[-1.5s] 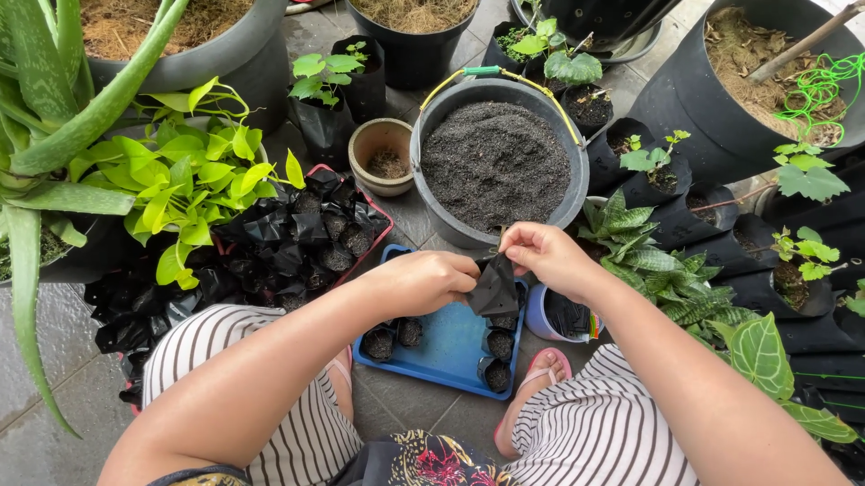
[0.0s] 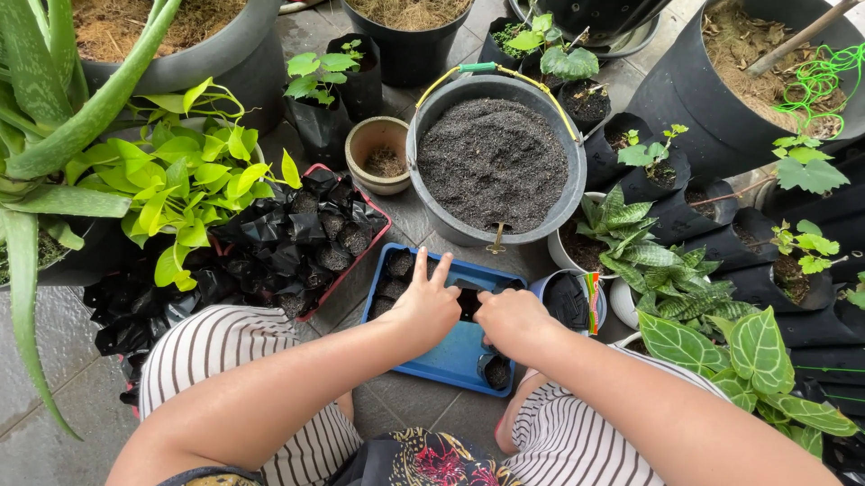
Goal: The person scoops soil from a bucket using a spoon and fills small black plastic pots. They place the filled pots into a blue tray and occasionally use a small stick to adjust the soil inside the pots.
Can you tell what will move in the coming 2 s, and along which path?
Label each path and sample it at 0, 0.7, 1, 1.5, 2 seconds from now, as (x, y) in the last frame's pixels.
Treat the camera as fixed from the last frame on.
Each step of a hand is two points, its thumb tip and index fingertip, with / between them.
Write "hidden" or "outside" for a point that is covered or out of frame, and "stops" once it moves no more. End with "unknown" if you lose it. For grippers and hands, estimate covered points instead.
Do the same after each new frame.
small black plastic bag pot: (469, 304) (464, 306) (468, 307) (482, 258) (449, 256)
left hand: (431, 319)/(437, 313) (428, 321)/(437, 320) (432, 325)/(437, 317) (448, 226)/(456, 216) (436, 225)/(458, 234)
right hand: (488, 337)/(493, 317) (482, 341)/(483, 323) (484, 340)/(488, 327) (488, 281)/(499, 289) (453, 271)/(454, 272)

